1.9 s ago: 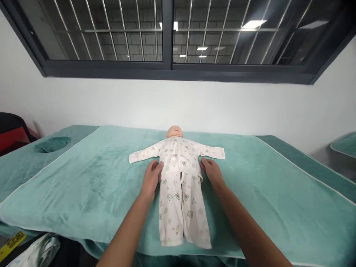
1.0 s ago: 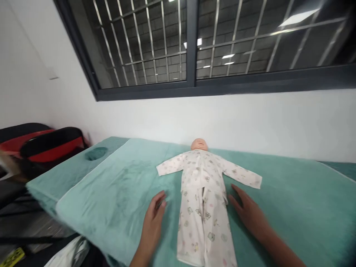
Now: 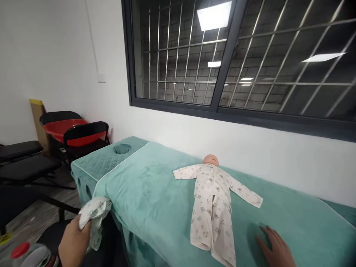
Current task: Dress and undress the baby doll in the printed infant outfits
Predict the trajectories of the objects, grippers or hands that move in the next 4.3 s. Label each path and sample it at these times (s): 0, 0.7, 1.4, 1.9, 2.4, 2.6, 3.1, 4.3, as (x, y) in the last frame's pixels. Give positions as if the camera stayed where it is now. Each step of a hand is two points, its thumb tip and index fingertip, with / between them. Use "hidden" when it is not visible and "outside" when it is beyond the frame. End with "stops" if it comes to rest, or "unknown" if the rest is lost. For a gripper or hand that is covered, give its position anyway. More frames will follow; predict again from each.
green-print baby shirt: (212, 182) (212, 182) (215, 187) (211, 189) (212, 190) (212, 190) (209, 190) (213, 189)
teal-print baby shirt: (96, 214) (252, 197) (255, 206) stops
teal-print baby pants: (96, 226) (247, 208) (292, 239) stops
left hand: (89, 219)/(85, 215) (224, 202)/(219, 183) (213, 165)/(216, 165) (210, 166)/(214, 165) (210, 167)/(215, 165) (212, 170)/(216, 170) (211, 172)/(216, 170) (216, 181)/(217, 180)
right hand: (258, 236)/(257, 228) (262, 193)/(255, 184) (237, 177)/(235, 177) (214, 168)/(216, 170) (218, 166)/(219, 170) (221, 168)/(221, 172) (214, 172)/(217, 176) (221, 176)/(226, 182)

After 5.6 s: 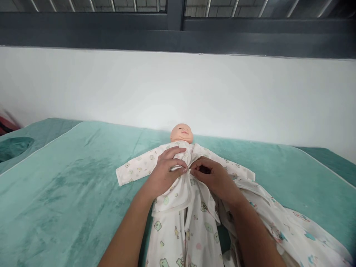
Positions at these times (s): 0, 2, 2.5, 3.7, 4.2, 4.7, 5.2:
green-print baby shirt: (186, 182) (140, 176) (149, 174) (149, 179) (144, 179) (225, 185) (225, 188)
left hand: (186, 169)/(189, 171) (131, 147)/(131, 142) (154, 149)/(157, 151) (138, 158)/(135, 145) (147, 159)/(153, 149) (140, 160)/(148, 155) (211, 163)/(210, 159)
right hand: (194, 170)/(191, 171) (255, 206)/(251, 190) (160, 151)/(160, 152) (157, 144)/(158, 147) (170, 143)/(164, 143) (222, 158)/(218, 152) (223, 157)/(219, 153)

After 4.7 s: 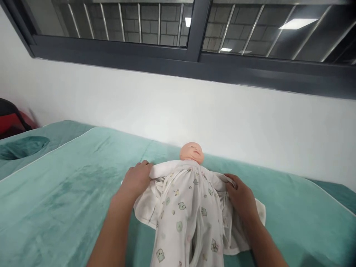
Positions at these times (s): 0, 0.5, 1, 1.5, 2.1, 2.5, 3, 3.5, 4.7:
baby doll: (190, 177) (186, 174) (178, 168) (173, 165) (176, 171) (180, 171) stops
green-print baby shirt: (231, 215) (229, 216) (227, 213) (227, 212) (228, 216) (237, 219) stops
green-print baby pants: (189, 221) (189, 221) (189, 221) (189, 221) (189, 221) (183, 235) (182, 240) (181, 245) outside
left hand: (146, 175)/(154, 171) (217, 187)/(216, 183) (211, 178)/(212, 172) (205, 173)/(207, 168) (217, 182)/(215, 174) (172, 179)/(170, 172) (170, 181)/(168, 186) (165, 179)/(162, 186) outside/(157, 251)
right hand: (229, 183)/(225, 176) (230, 183)/(225, 177) (236, 183)/(231, 177) (243, 188)/(244, 179) (250, 184)/(251, 179) (201, 186)/(201, 177) (200, 187)/(201, 184) (205, 192)/(209, 200) outside

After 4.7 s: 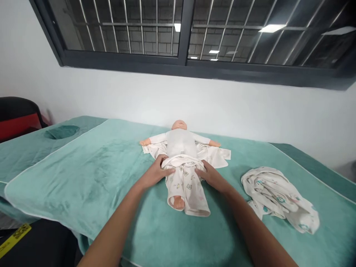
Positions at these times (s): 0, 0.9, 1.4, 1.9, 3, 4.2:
baby doll: (180, 145) (180, 145) (180, 145) (180, 145) (168, 133) (126, 134)
green-print baby shirt: (207, 154) (207, 154) (207, 154) (207, 154) (207, 154) (182, 153)
green-print baby pants: (185, 184) (199, 214) outside (165, 198) (143, 175) (154, 192)
left hand: (174, 171)/(172, 161) (190, 222)/(191, 197) outside/(203, 237) (158, 135)/(148, 126) (157, 127)/(158, 130) (159, 163)/(164, 147)
right hand: (195, 171)/(195, 169) (208, 214)/(202, 205) outside/(264, 226) (168, 128)/(168, 129) (165, 116)/(167, 120) (175, 149)/(176, 149)

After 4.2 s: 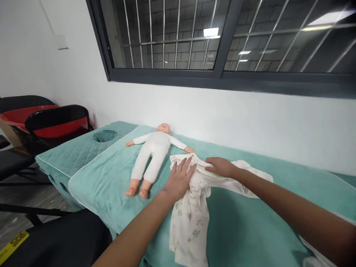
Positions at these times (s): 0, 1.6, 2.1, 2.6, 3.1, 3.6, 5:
green-print baby shirt: (214, 175) (46, 242) (59, 231) (65, 225) stops
green-print baby pants: (190, 221) outside outside outside stops
teal-print baby shirt: (317, 256) (317, 256) (317, 256) (317, 256) outside (289, 226) (281, 249)
teal-print baby pants: outside outside outside outside outside (273, 235) outside
left hand: (189, 183)/(196, 166) (61, 238)/(51, 228) unknown
right hand: (205, 169)/(206, 168) outside/(177, 254) unknown

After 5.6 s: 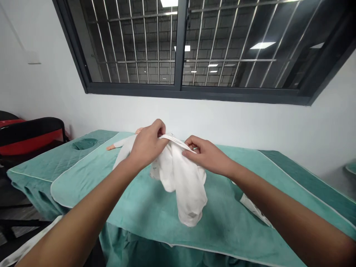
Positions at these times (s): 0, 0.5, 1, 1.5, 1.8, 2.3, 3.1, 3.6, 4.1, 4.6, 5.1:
teal-print baby shirt: (181, 174) (180, 160) (188, 181) (187, 175) (186, 169) (186, 171) (183, 169) stops
left hand: (164, 138)/(166, 137) (146, 147)/(157, 143) (159, 156)/(160, 155) (176, 164)/(179, 163) (178, 160)/(177, 151) (178, 160)/(177, 156) (177, 158)/(175, 155) (177, 159)/(176, 156) (160, 155)/(161, 155) (164, 154)/(163, 152) (163, 154)/(162, 156)
right hand: (184, 152)/(187, 152) (219, 153)/(212, 149) (221, 163)/(217, 162) (192, 167)/(189, 163) (194, 161)/(195, 154) (192, 159)/(193, 156) (183, 163)/(184, 158) (180, 165)/(181, 158) (180, 164)/(181, 158) (177, 161)/(175, 157) (173, 155)/(174, 153)

